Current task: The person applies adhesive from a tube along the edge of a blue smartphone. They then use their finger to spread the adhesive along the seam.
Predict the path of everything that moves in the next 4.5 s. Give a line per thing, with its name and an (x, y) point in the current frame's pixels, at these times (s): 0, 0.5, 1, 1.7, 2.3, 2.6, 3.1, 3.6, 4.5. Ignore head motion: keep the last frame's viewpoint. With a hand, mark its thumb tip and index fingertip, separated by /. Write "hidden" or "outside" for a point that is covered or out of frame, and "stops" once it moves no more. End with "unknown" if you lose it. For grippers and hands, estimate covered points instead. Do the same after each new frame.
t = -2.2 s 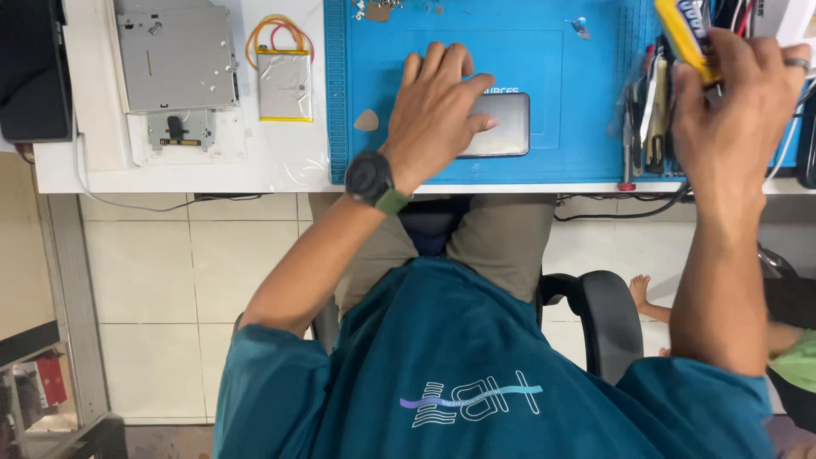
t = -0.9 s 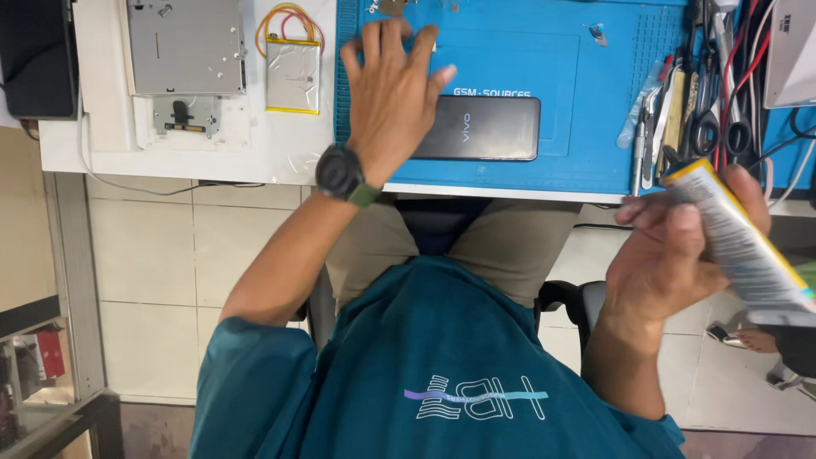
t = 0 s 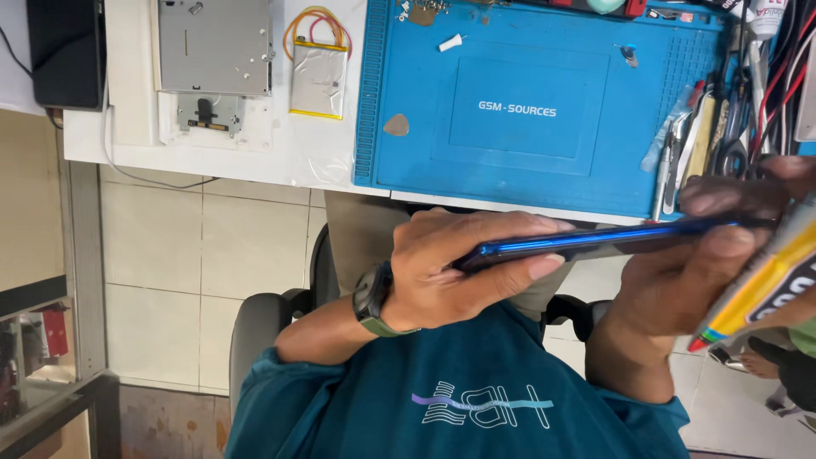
blue smartphone: (612, 240) (612, 247) (620, 273) (626, 285) (636, 287) (638, 282) (635, 284) (646, 291) (670, 297)
yellow adhesive tube: (761, 280) (684, 393) (615, 406) (613, 408) (611, 413) (601, 411) (619, 412) (636, 413) (652, 421)
left hand: (551, 261)/(546, 226) (571, 269)/(559, 232) (577, 300)/(569, 257) (570, 317)/(567, 266) (568, 316)/(565, 271) (566, 319)/(565, 270) (552, 315)/(556, 276) (564, 317)/(559, 282) (565, 323)/(568, 289)
right hand: (740, 236)/outside (712, 373)/(648, 349) (568, 402)/(625, 341) (626, 362)/(572, 353) (553, 404)/(624, 349) (547, 410)/(610, 345) (617, 408)/(633, 360) (641, 360)/(578, 351) (631, 426)/(660, 358)

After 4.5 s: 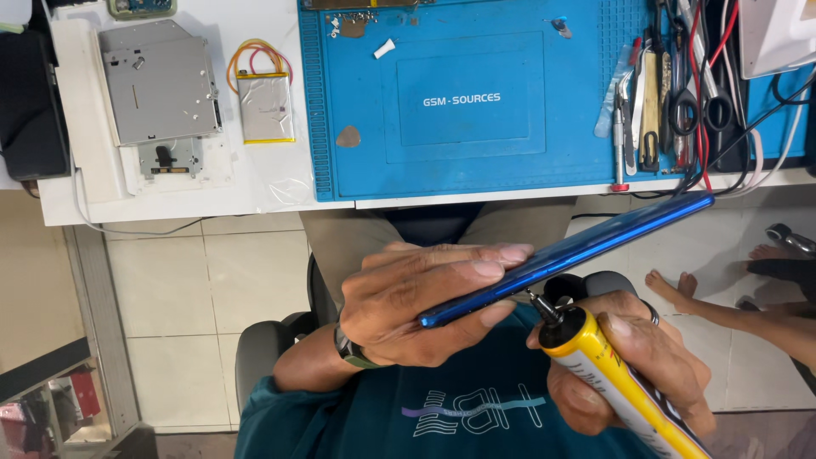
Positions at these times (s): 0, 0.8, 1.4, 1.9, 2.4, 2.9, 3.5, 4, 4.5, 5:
blue smartphone: (567, 259) (566, 260) (563, 262) (558, 263) (561, 263) (561, 263) (554, 265) (550, 265) (546, 266) (543, 266)
yellow adhesive tube: (618, 386) (625, 388) (652, 383) (659, 380) (686, 379) (688, 382) (712, 374) (713, 372) (727, 369) (746, 367)
left hand: (507, 302)/(496, 268) (507, 304)/(493, 267) (502, 306)/(487, 269) (497, 308)/(484, 269) (501, 308)/(487, 266) (501, 309)/(488, 265) (494, 308)/(480, 268) (489, 310)/(476, 270) (485, 312)/(472, 273) (485, 311)/(468, 272)
right hand: (603, 395)/(614, 321) (618, 389)/(618, 321) (650, 325)/(590, 322) (652, 308)/(567, 321) (627, 340)/(674, 301) (610, 324)/(658, 300) (667, 339)/(713, 305) (677, 344)/(720, 305) (693, 339)/(733, 311) (706, 338)/(760, 303)

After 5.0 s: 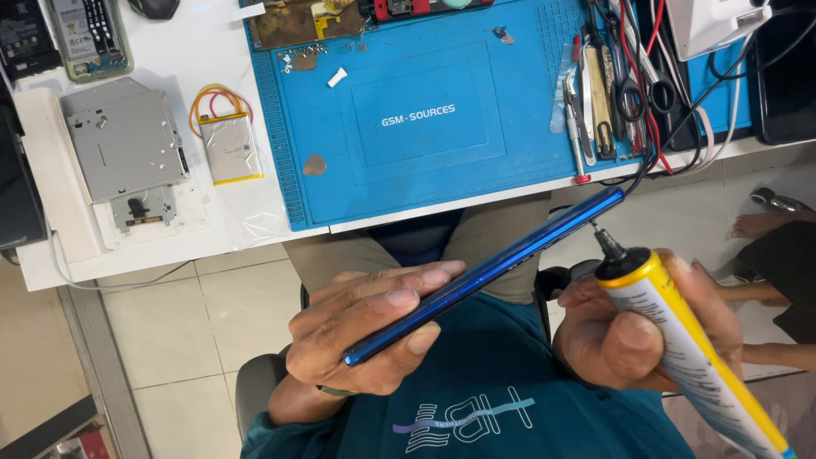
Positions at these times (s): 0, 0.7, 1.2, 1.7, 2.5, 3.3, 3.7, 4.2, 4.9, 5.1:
blue smartphone: (483, 275) (485, 280) (459, 237) (448, 244) (451, 245) (452, 248) (455, 250) stops
yellow adhesive tube: (689, 347) (713, 344) (638, 234) (619, 268) (563, 317) (567, 321) (552, 337) (553, 340) (572, 337) (573, 337)
left hand: (437, 326)/(411, 292) (436, 328)/(411, 296) (389, 273)/(361, 249) (455, 265)/(434, 197) (458, 270)/(439, 210) (455, 274)/(447, 216) (447, 281)/(446, 224) (450, 279)/(444, 231) (460, 274)/(445, 233) (460, 275)/(443, 235)
right hand: (647, 324)/(696, 282) (671, 316)/(712, 276) (592, 227)/(656, 169) (579, 279)/(603, 201) (508, 298)/(509, 243) (513, 304)/(520, 248) (498, 323)/(508, 262) (499, 330)/(512, 268) (520, 322)/(536, 264) (515, 322)/(533, 262)

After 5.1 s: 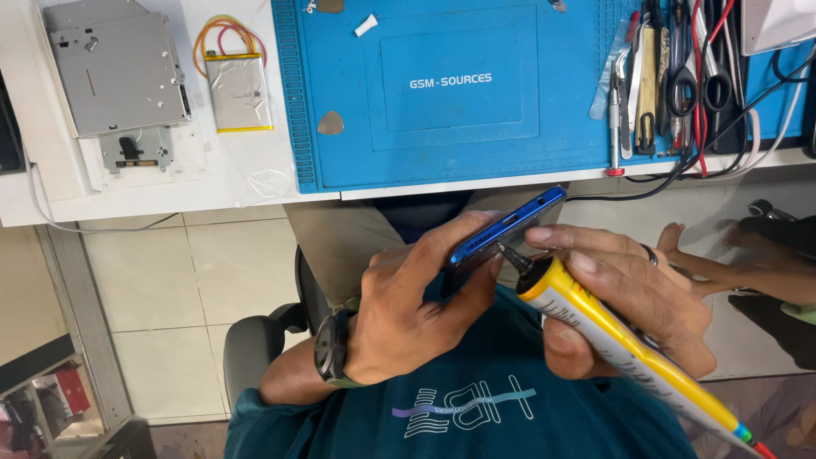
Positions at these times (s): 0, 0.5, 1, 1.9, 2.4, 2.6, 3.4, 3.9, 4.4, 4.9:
blue smartphone: (498, 237) (499, 239) (500, 242) (498, 246) (494, 244) (494, 242) (473, 242) (361, 147) (499, 200) (528, 203)
yellow adhesive tube: (622, 346) (640, 341) (638, 348) (679, 338) (663, 339) (679, 329) (706, 321) (684, 256) (577, 336) (576, 341)
left hand: (495, 261)/(485, 216) (493, 262)/(484, 218) (495, 266)/(483, 222) (495, 267)/(479, 222) (491, 265)/(475, 222) (492, 266)/(475, 223) (486, 271)/(460, 226) (345, 151)/(309, 115) (466, 233)/(455, 195) (480, 239)/(479, 208)
right hand: (556, 321)/(584, 258) (575, 309)/(598, 247) (577, 319)/(602, 259) (614, 300)/(635, 245) (597, 303)/(624, 246) (619, 292)/(642, 239) (647, 290)/(678, 236) (642, 225)/(665, 194) (514, 316)/(541, 255) (512, 310)/(542, 258)

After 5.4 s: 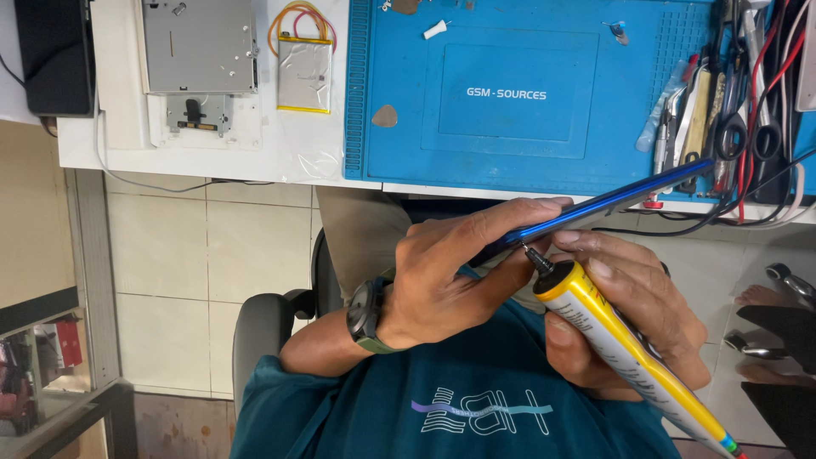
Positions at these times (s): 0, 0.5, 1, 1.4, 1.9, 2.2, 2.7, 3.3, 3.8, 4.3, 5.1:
blue smartphone: (592, 213) (597, 214) (605, 216) (608, 219) (612, 225) (611, 224) (609, 222) (611, 222) (612, 226) (608, 228) (595, 227)
yellow adhesive tube: (621, 354) (622, 360) (632, 358) (629, 366) (645, 370) (654, 365) (650, 362) (650, 365) (664, 368) (668, 370) (682, 364)
left hand: (527, 240)/(542, 209) (526, 247)/(542, 214) (535, 250)/(544, 217) (532, 254)/(545, 224) (543, 259)/(543, 229) (548, 260)/(541, 231) (543, 259)/(536, 230) (543, 261)/(533, 235) (542, 263)/(528, 239) (536, 261)/(523, 242) (527, 267)/(508, 242)
right hand: (556, 317)/(597, 270) (558, 322)/(600, 271) (565, 322)/(610, 271) (555, 331)/(605, 280) (574, 330)/(622, 279) (583, 322)/(629, 279) (580, 322)/(626, 276) (580, 323)/(626, 278) (592, 324)/(639, 278) (598, 328)/(645, 280) (606, 318)/(654, 272)

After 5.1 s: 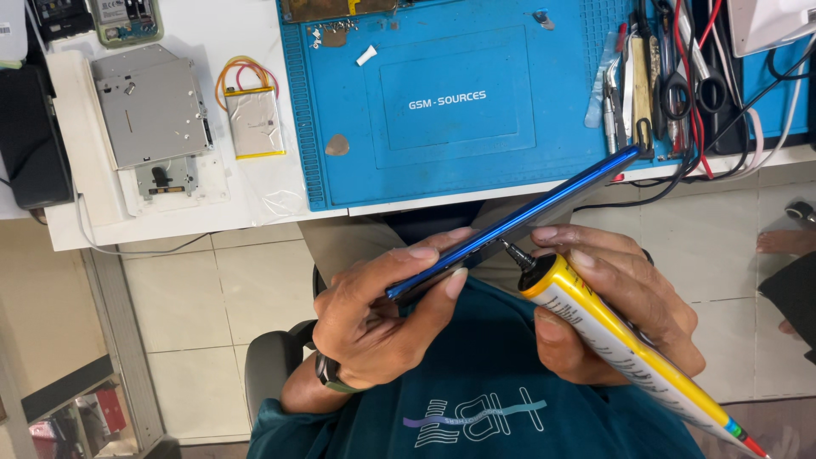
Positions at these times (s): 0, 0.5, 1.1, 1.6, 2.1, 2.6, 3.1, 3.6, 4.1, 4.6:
blue smartphone: (513, 226) (499, 225) (475, 228) (474, 231) (472, 237) (471, 238) stops
yellow adhesive tube: (618, 344) (607, 340) (613, 330) (612, 334) (622, 337) (616, 341) (630, 336) (645, 330) (655, 326) (663, 324)
left hand: (462, 275)/(430, 256) (452, 276)/(416, 260) (431, 281)/(390, 264) (428, 286)/(389, 271) (427, 291)/(384, 275) (423, 292)/(381, 276) (424, 294)/(378, 277) (426, 291)/(381, 278) (424, 298)/(381, 279) (423, 300)/(380, 282)
right hand: (545, 310)/(579, 257) (533, 305)/(570, 254) (531, 300)/(573, 243) (533, 302)/(573, 243) (543, 301)/(587, 246) (534, 305)/(580, 245) (558, 298)/(599, 245) (571, 294)/(611, 241) (584, 290)/(624, 239) (590, 281)/(631, 236)

